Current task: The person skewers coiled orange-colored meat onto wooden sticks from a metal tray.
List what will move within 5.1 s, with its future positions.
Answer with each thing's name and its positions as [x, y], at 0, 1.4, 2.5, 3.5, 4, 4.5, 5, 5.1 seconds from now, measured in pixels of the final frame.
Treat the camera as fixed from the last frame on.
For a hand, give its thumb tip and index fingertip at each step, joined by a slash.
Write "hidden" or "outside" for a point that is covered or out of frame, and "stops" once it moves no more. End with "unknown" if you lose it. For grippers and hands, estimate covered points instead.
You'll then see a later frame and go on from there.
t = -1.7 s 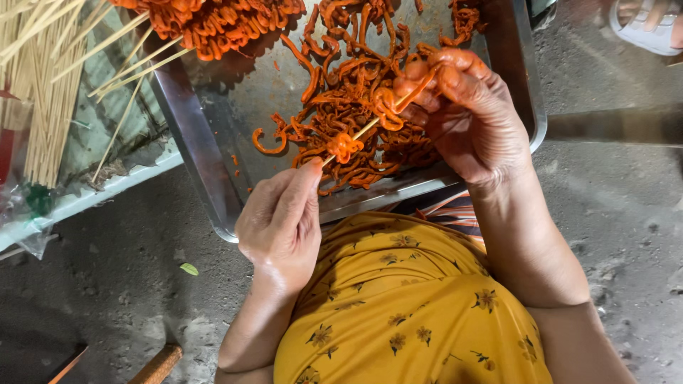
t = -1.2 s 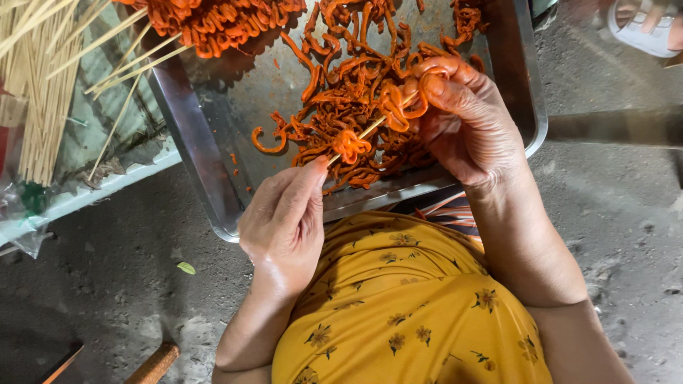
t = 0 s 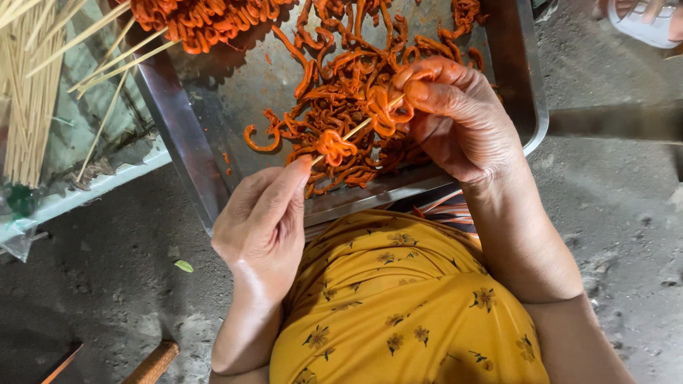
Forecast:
wooden skewer with coiled orange meat: [352, 133] [351, 133] [351, 127] [362, 132] [333, 132] [233, 141] [207, 146] [209, 147]
orange meat strand: [388, 108] [387, 100] [387, 94] [370, 121] hidden hidden hidden hidden
left hand: [305, 172]/[300, 159] [309, 178]/[306, 164] [307, 174]/[306, 161] [323, 174]/[324, 157] [303, 171]/[296, 161] [212, 187]/[203, 188] [190, 189]/[180, 190] [191, 190]/[182, 191]
right hand: [423, 90]/[414, 78] [421, 80]/[420, 63] [418, 76]/[409, 67] [400, 116]/[403, 102] [477, 68]/[472, 51] [369, 145]/[353, 127] [436, 116]/[433, 94] [441, 108]/[438, 83]

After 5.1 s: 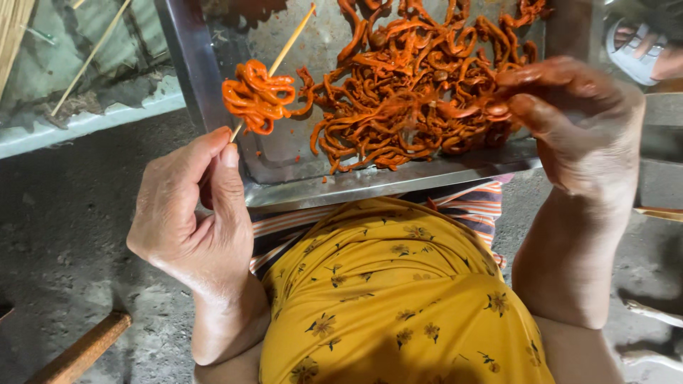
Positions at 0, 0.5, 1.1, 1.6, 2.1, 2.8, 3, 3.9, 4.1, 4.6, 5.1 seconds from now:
wooden skewer with coiled orange meat: [260, 94] [285, 99] [320, 108] [403, 134] [396, 133] [392, 134] [389, 137] [396, 128] [405, 129] [402, 132] [403, 126]
orange meat strand: [470, 109] [487, 104] [531, 88] [471, 105] [463, 102] [458, 109] [455, 112] [439, 113] [453, 102] [454, 99] [448, 94]
left hand: [229, 141]/[220, 139] [250, 143]/[241, 136] [279, 151]/[273, 148] [353, 166]/[352, 154] [352, 167]/[353, 153] [344, 171]/[357, 151] [339, 171]/[353, 152] [353, 161]/[354, 145] [360, 162]/[363, 146] [360, 168]/[368, 153] [352, 160]/[362, 144]
right hand: [513, 98]/[516, 72] [516, 101]/[512, 77] [540, 98]/[557, 82] [501, 91]/[506, 72] [486, 95]/[475, 82] [474, 101]/[467, 85] [465, 112]/[460, 95] [476, 126]/[475, 106] [493, 100]/[488, 95] [489, 88]/[477, 77] [493, 76]/[474, 75]

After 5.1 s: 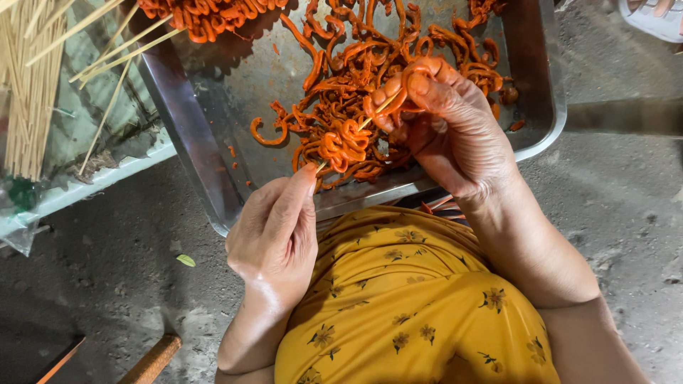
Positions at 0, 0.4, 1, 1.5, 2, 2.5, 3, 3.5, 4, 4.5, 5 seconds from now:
orange meat strand: [388, 105] [389, 107] [388, 105] [388, 111] [382, 118] [380, 105] stops
right hand: [426, 81]/[412, 81] [415, 96]/[411, 87] [426, 85]/[406, 74] [422, 87]/[401, 82] [404, 108]/[394, 94] [421, 111]/[414, 82] [418, 99]/[411, 83] [416, 99]/[411, 81] [414, 95]/[420, 71] [408, 103]/[421, 78] [418, 99]/[421, 79]

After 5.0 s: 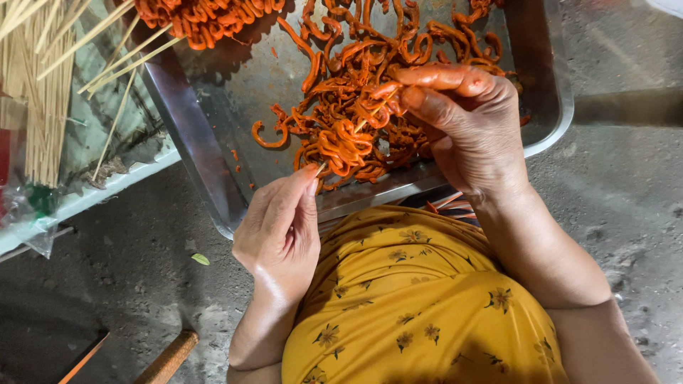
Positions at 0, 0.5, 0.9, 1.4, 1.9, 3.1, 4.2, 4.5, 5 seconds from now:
wooden skewer with coiled orange meat: [348, 143] [349, 146] [353, 143] [363, 137] [363, 136] [374, 124] [264, 132] [265, 132] [271, 137]
orange meat strand: [379, 105] [375, 108] [377, 110] [373, 126] hidden hidden hidden hidden hidden
left hand: [312, 179]/[306, 168] [316, 188]/[311, 175] [317, 180]/[311, 169] [326, 174]/[320, 163] [330, 175]/[324, 163] [330, 176]/[328, 166] [236, 188]/[228, 189] stops
right hand: [416, 101]/[418, 81] [406, 113]/[409, 97] [442, 71]/[401, 62] [383, 121]/[369, 108] [375, 144]/[370, 109] [370, 135]/[369, 93] [428, 66]/[432, 51] [433, 74]/[420, 53] [408, 66]/[412, 58]

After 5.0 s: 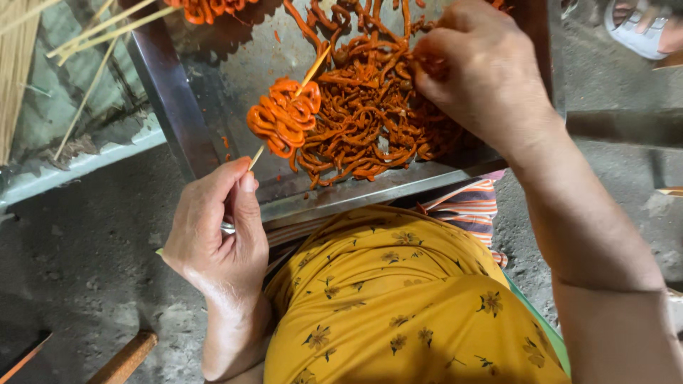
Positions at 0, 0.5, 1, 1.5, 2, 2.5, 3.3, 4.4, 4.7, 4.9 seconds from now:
wooden skewer with coiled orange meat: [285, 115] [286, 117] [284, 115] [294, 121] [289, 117] [279, 116] [251, 115] [367, 138] stops
orange meat strand: [429, 64] [499, 56] hidden hidden hidden hidden hidden hidden hidden hidden
orange meat strand: hidden hidden hidden hidden hidden hidden [330, 101] [423, 98] stops
left hand: [246, 168]/[240, 165] [249, 171]/[240, 169] [244, 171]/[238, 171] [253, 174]/[245, 169] [247, 173]/[238, 169] [241, 172]/[233, 167] [216, 179]/[210, 176] [317, 181]/[314, 172] stops
right hand: [422, 61]/[428, 53] [535, 80]/[526, 64] [452, 134]/[443, 102] [408, 141]/[377, 118] [396, 141]/[376, 123] [372, 120]/[356, 99] [323, 112]/[323, 93] [456, 95]/[448, 74] [453, 95]/[456, 80] [451, 97]/[450, 80]

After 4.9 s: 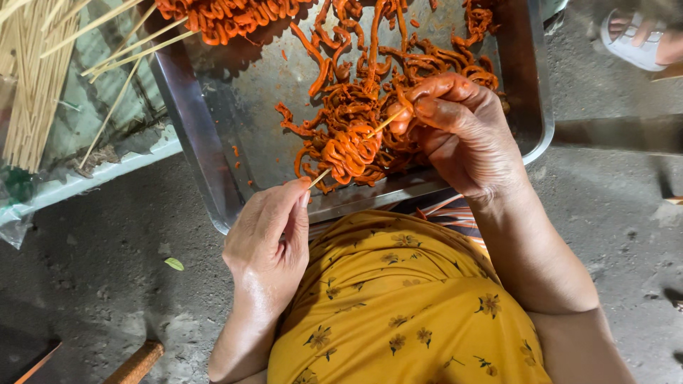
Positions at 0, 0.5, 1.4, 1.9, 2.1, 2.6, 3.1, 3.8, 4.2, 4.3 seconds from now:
orange meat strand: [402, 111] [403, 108] [386, 117] [397, 110] [397, 111] [396, 115] [385, 109] [383, 111] [391, 110] [382, 102]
left hand: [305, 192]/[300, 183] [306, 197]/[300, 185] [298, 191]/[291, 178] [310, 191]/[305, 182] [309, 192]/[303, 181] [308, 206]/[308, 192] [297, 194]/[293, 182] [304, 198]/[303, 183] [307, 197]/[302, 182] [303, 190]/[297, 176]
right hand: [429, 109]/[427, 93] [420, 118]/[426, 99] [415, 133]/[417, 115] [429, 99]/[426, 86] [429, 99]/[428, 86] [421, 111]/[423, 97] [420, 109]/[407, 88] [407, 113]/[416, 97] [421, 112]/[418, 73] [414, 113]/[415, 77]

